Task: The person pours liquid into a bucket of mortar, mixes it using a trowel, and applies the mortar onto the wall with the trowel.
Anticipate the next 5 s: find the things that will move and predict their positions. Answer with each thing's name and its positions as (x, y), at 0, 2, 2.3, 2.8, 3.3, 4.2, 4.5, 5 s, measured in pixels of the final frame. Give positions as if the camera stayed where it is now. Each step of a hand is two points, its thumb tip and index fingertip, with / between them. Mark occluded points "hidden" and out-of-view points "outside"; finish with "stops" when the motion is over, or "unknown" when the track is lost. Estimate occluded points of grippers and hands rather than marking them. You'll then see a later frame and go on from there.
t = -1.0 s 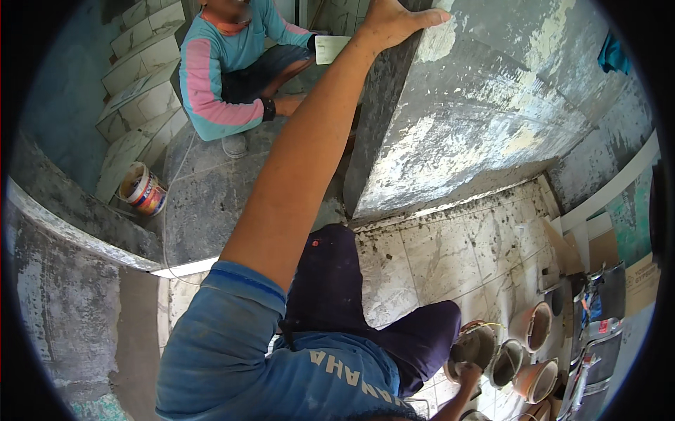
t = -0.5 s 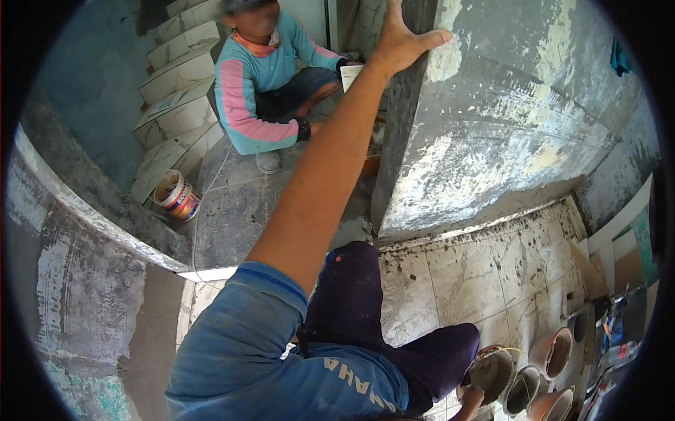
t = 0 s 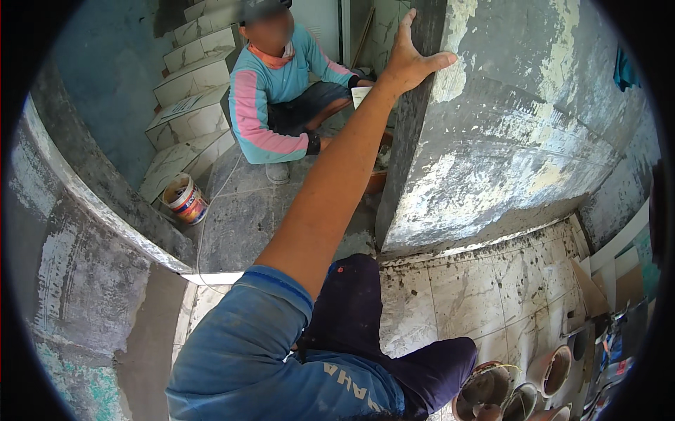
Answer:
metal trowel with wooden handle: (482, 407) (478, 409) (472, 397) (471, 413) (469, 402) (464, 405) stops
left hand: (456, 62)/(416, 13) (397, 29)/(379, 13) (407, 31)/(385, 12) (422, 41)/(403, 18) (421, 39)/(401, 16) (404, 32)/(385, 11) (406, 31)/(388, 13) (410, 31)/(386, 12)
right hand: (482, 407)/(487, 405) (479, 417)/(478, 420) (474, 404)/(471, 406) (471, 414)/(468, 417) (467, 410)/(465, 411) (462, 408)/(469, 413) (440, 366)/(456, 367) (442, 360)/(456, 361)

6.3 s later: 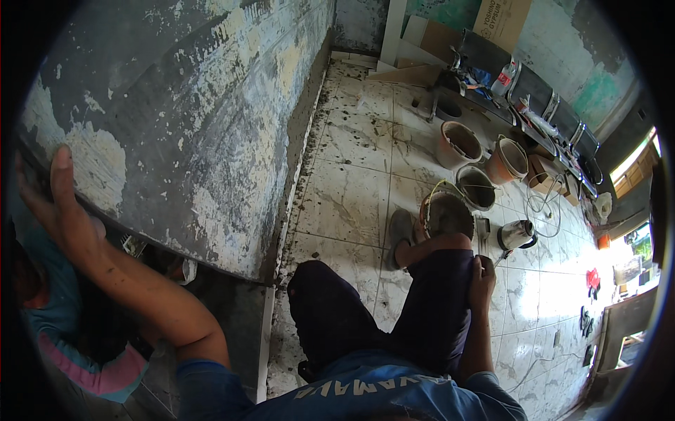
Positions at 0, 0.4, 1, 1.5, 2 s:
left hand: (63, 149)/(32, 149) (54, 162)/(28, 160) (52, 170)/(27, 167) (47, 174)/(25, 174) unknown
right hand: (477, 258)/(476, 257) (456, 241)/(458, 239) (459, 237)/(460, 236) (460, 239)/(461, 237) (448, 221)/(446, 218)

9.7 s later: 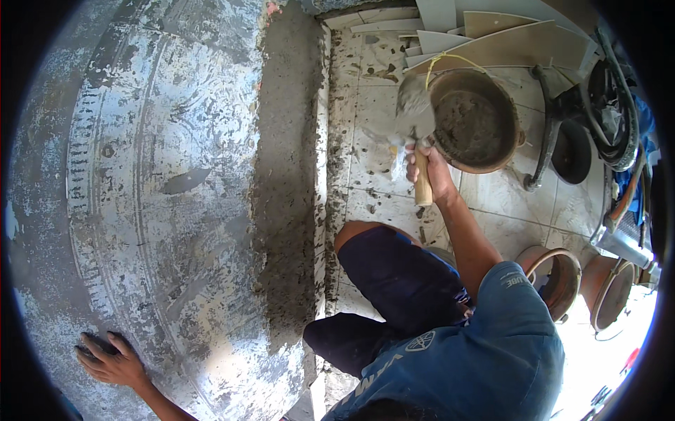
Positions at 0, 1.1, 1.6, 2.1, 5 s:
metal trowel with wooden handle: (419, 131) (502, 141) (484, 150) (476, 137) (473, 141)
right hand: (417, 149)/(409, 152) (492, 157)/(498, 160) (492, 162)/(492, 173) (477, 153)/(474, 159) (481, 164)/(483, 171)

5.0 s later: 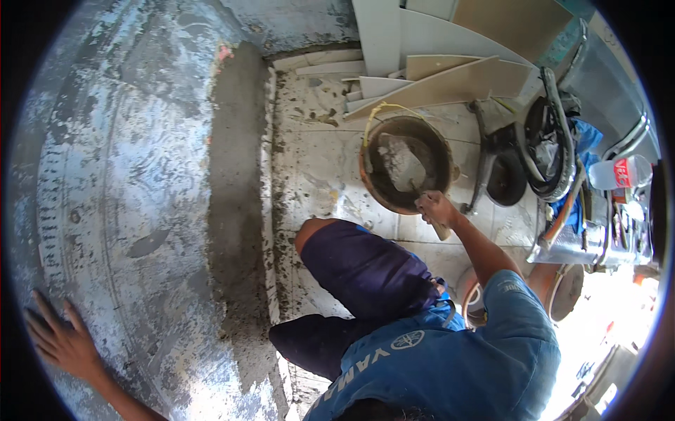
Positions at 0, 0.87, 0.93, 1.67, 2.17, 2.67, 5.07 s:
metal trowel with wooden handle: (411, 183) (275, 75) (231, 114) (442, 163) (422, 195) (399, 167) (419, 180)
right hand: (420, 203)/(422, 210) (285, 82)/(290, 85) (229, 115)/(236, 113) (447, 185)/(452, 184) (434, 207)/(439, 213) (407, 190)/(406, 194) (426, 199)/(430, 204)

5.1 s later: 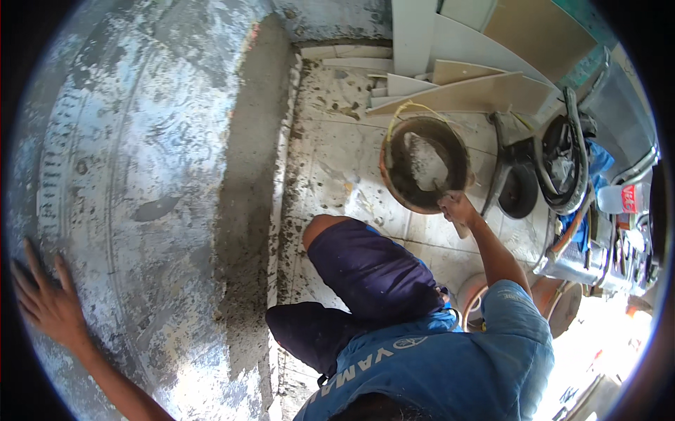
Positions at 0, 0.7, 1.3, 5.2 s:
metal trowel with wooden handle: (436, 182) (365, 165) (416, 110) (453, 164)
right hand: (440, 202)/(443, 208) (368, 184)/(359, 188) (392, 127)/(386, 131) (454, 178)/(461, 171)

